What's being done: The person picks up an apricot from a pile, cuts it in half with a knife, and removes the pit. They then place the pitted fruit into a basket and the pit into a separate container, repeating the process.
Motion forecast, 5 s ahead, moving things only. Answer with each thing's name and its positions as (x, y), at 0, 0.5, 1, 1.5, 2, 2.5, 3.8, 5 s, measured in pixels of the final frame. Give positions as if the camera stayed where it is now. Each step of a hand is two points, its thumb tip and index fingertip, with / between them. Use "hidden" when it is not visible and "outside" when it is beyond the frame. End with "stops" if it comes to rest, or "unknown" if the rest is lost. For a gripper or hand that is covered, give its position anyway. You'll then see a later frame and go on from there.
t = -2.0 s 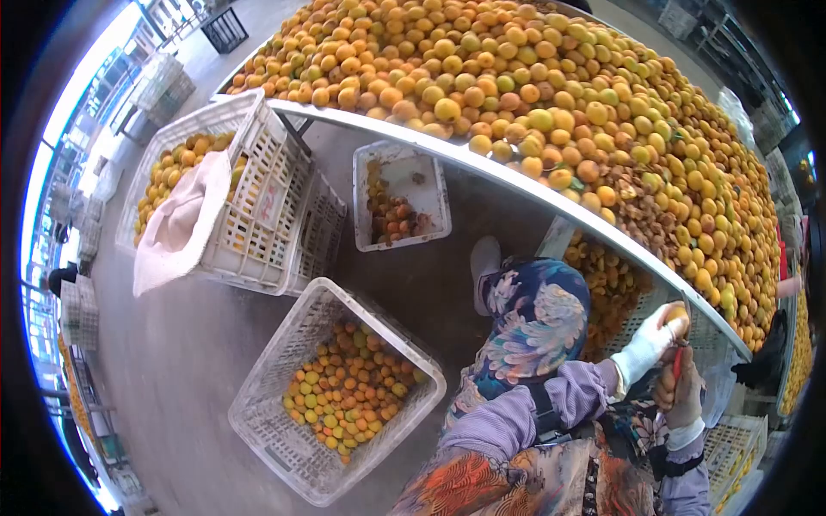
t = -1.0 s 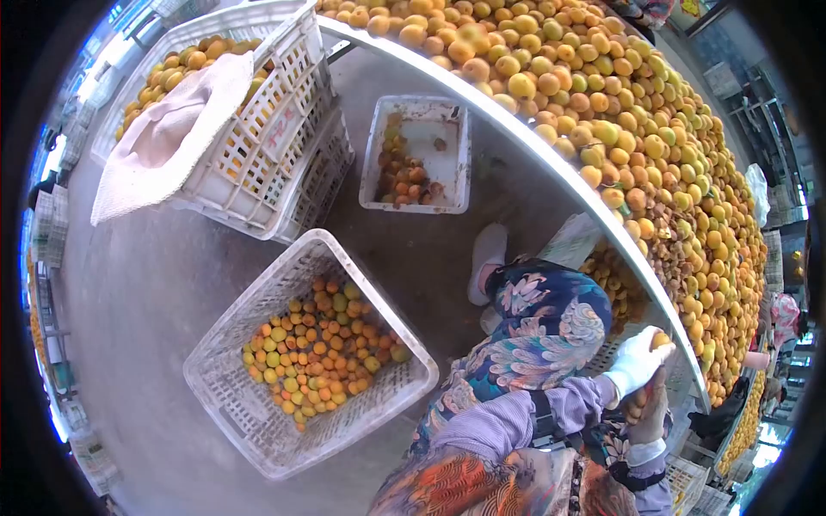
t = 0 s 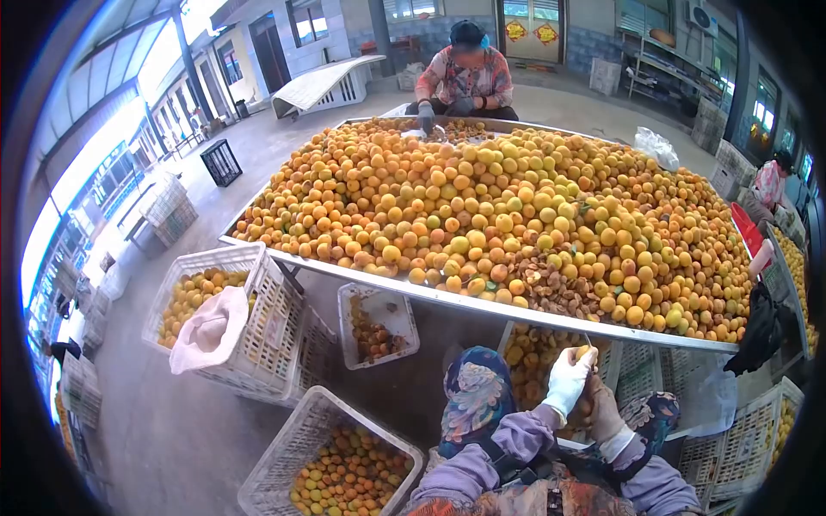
red-handled knife with curved blade: (594, 361) (596, 357) (595, 377) (608, 375) (611, 359) (602, 352) (634, 354) (654, 363)
orange-yellow apricot: (585, 353) (587, 348) (572, 354) (599, 388) (597, 373) (587, 367) (592, 376) (595, 412)
left hand: (591, 350)/(590, 351) (593, 344)/(595, 351) (571, 345)/(578, 347) (607, 398)/(595, 381) (601, 369)/(585, 366) (584, 360)/(579, 371) (587, 359)/(602, 377) (604, 407)/(602, 401)
right hand: (595, 374)/(581, 385) (601, 365)/(586, 380) (604, 377)/(589, 403) (611, 373)/(593, 376) (605, 361)/(597, 366) (592, 358)/(588, 360) (622, 353)/(620, 357) (639, 365)/(632, 380)

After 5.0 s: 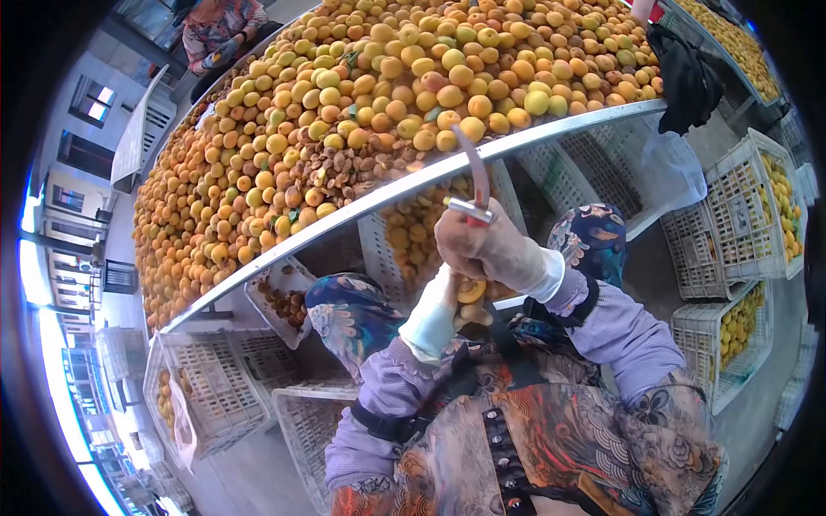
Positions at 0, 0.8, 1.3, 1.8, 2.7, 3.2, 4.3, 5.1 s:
red-handled knife with curved blade: (478, 210) (504, 189) (509, 187) (536, 162) (546, 160) (543, 161) (476, 253) (464, 261)
orange-yellow apricot: (470, 288) (479, 282) (475, 270) (364, 173) hidden hidden hidden hidden
golden apricot: (471, 128) (471, 128) (471, 128) (471, 128) (471, 128) (466, 125) (420, 236) (434, 239)
left hand: (473, 280)/(479, 265) (478, 257)/(490, 253) (469, 249)/(487, 257) (338, 144)/(378, 170) (474, 119)/(465, 101) (479, 135)/(467, 106) (396, 243)/(419, 209) (418, 250)/(441, 215)
right hand: (438, 234)/(454, 253) (485, 185)/(499, 223) (489, 182)/(489, 212) (519, 151)/(514, 178) (539, 155)/(524, 168) (534, 158)/(522, 172) (473, 253)/(468, 283) (464, 262)/(464, 296)

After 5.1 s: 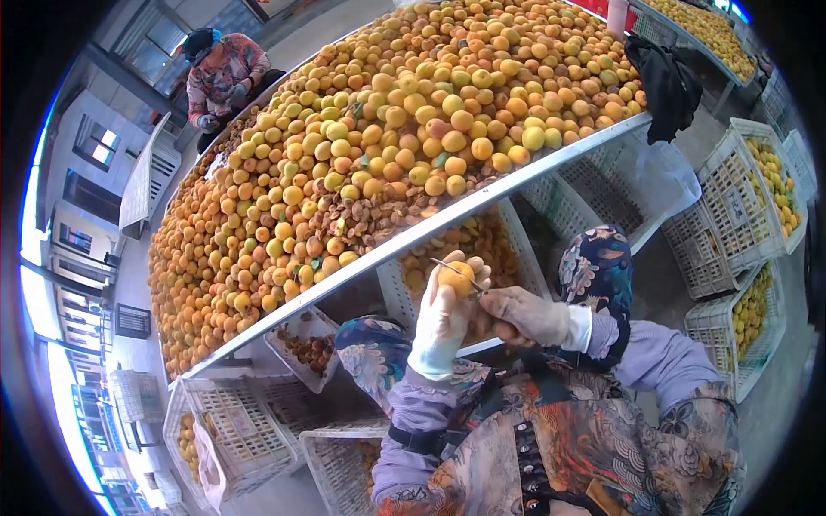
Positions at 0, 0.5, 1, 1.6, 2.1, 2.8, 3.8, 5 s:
red-handled knife with curved blade: (485, 294) (488, 298) (488, 294) (485, 283) (479, 293) (485, 252) (481, 246) (526, 238)
golden apricot: (456, 277) (457, 280) (464, 275) (467, 268) (457, 270) (473, 287) (434, 304) (491, 315)
left hand: (444, 289)/(460, 255) (443, 283)/(464, 264) (449, 275)/(473, 260) (465, 266)/(473, 262) (439, 272)/(461, 258) (492, 290)/(465, 265) (404, 291)/(449, 291) (461, 291)/(504, 304)
right hand: (486, 295)/(488, 326) (489, 298)/(494, 333) (489, 289)/(490, 324) (489, 281)/(490, 320) (482, 295)/(478, 328) (472, 254)/(467, 262) (468, 251)/(467, 262) (503, 240)/(518, 277)

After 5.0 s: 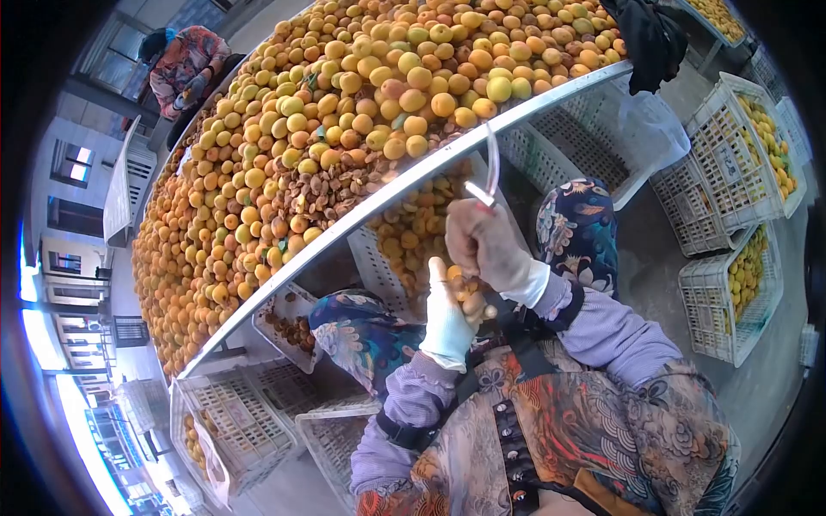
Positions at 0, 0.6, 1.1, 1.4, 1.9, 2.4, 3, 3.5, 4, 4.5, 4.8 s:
red-handled knife with curved blade: (488, 197) (482, 189) (478, 188) (465, 204) (486, 182) (508, 170) (476, 184) (467, 273) (465, 284) (450, 273) (447, 269)
small orange apricot: hidden hidden hidden (334, 211) (320, 112) hidden hidden hidden hidden hidden hidden
yellow apricot: hidden hidden hidden hidden hidden (342, 83) (381, 152) (430, 254) (436, 259) (431, 251) (427, 247)
left hand: (427, 259)/(475, 270) (432, 256)/(462, 263) (262, 176)/(274, 183) (356, 210)/(340, 209) (344, 114)/(324, 101) (356, 79)/(332, 85) (372, 152)/(371, 135) (431, 265)/(422, 234) (418, 263)/(430, 236) (415, 259)/(442, 244) (423, 254)/(425, 231)
right hand: (461, 201)/(482, 242) (459, 185)/(468, 220) (455, 190)/(462, 214) (453, 211)/(457, 220) (481, 185)/(471, 198) (500, 169)/(488, 182) (481, 186)/(464, 206) (472, 274)/(467, 305) (466, 283)/(460, 313) (454, 275)/(453, 301) (447, 271)/(453, 297)

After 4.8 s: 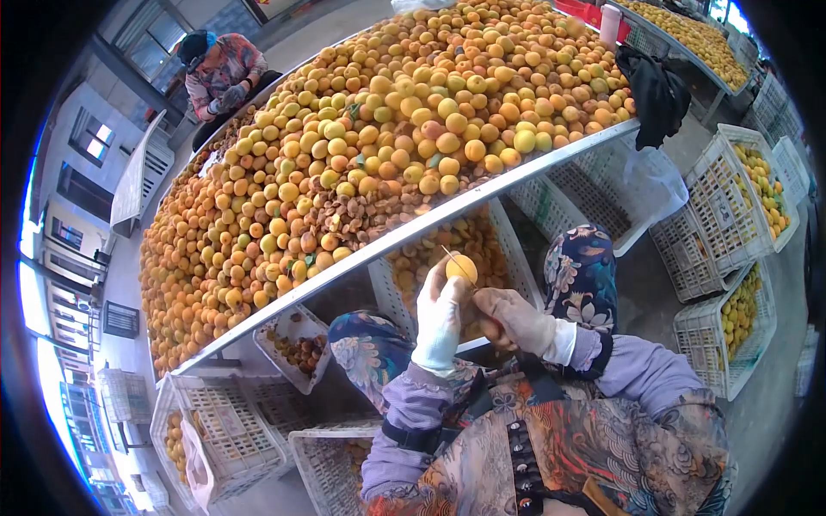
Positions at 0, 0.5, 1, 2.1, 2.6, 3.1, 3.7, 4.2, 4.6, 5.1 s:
red-handled knife with curved blade: (475, 292) (470, 294) (470, 296) (466, 302) (461, 299) (458, 297) (474, 272) (511, 214) (499, 254) (486, 280)
yellow apricot: (460, 271) (459, 276) (461, 274) (451, 285) (446, 281) (440, 281) (411, 281) (470, 310) (485, 316) (489, 327)
left hand: (458, 275)/(457, 257) (458, 278)/(458, 266) (436, 276)/(467, 269) (429, 283)/(454, 281) (423, 285)/(445, 271) (419, 290)/(448, 284) (391, 286)/(411, 269) (439, 287)/(479, 296) (459, 289)/(494, 301) (471, 303)/(496, 311)
right hand: (476, 293)/(477, 318) (475, 292)/(471, 316) (474, 292)/(468, 318) (462, 304)/(460, 308) (466, 295)/(473, 321) (464, 289)/(465, 326) (470, 273)/(463, 289) (491, 224)/(483, 249) (466, 275)/(473, 287) (462, 308)/(464, 308)

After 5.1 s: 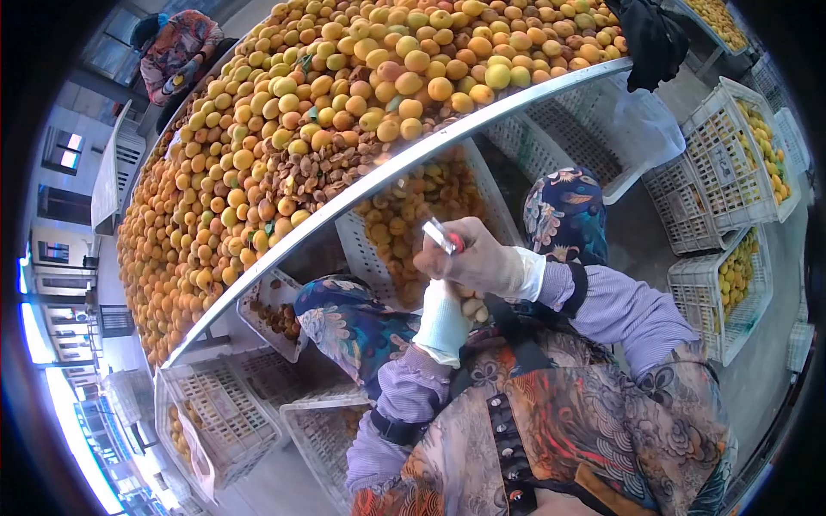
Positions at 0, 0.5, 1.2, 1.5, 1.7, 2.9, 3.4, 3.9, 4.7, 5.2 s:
red-handled knife with curved blade: (449, 240) (495, 178) (515, 183) (521, 155) (494, 166) (573, 106) (515, 119) (502, 132) (487, 138) (465, 219)
yellow apricot: (462, 289) (461, 270) (468, 256) (464, 241) (461, 241) (348, 184) hidden hidden hidden hidden
red-blushed apricot: (388, 72) (388, 72) (388, 72) (388, 72) (388, 72) (388, 72) (388, 72) (388, 72) (403, 109) (420, 198)
left hand: (441, 262)/(470, 270) (434, 251)/(472, 255) (493, 256)/(474, 232) (441, 234)/(457, 216) (439, 235)/(457, 216) (331, 167)/(348, 156) (304, 135)/(308, 139) (391, 86)/(377, 70) (384, 107)/(394, 94) (428, 211)/(414, 178)
right hand: (421, 276)/(426, 274) (469, 179)/(468, 214) (487, 168)/(483, 207) (495, 147)/(490, 176) (462, 167)/(463, 189) (555, 87)/(545, 111) (499, 116)/(503, 129) (499, 135)/(494, 142) (496, 139)/(479, 160) (469, 220)/(462, 241)

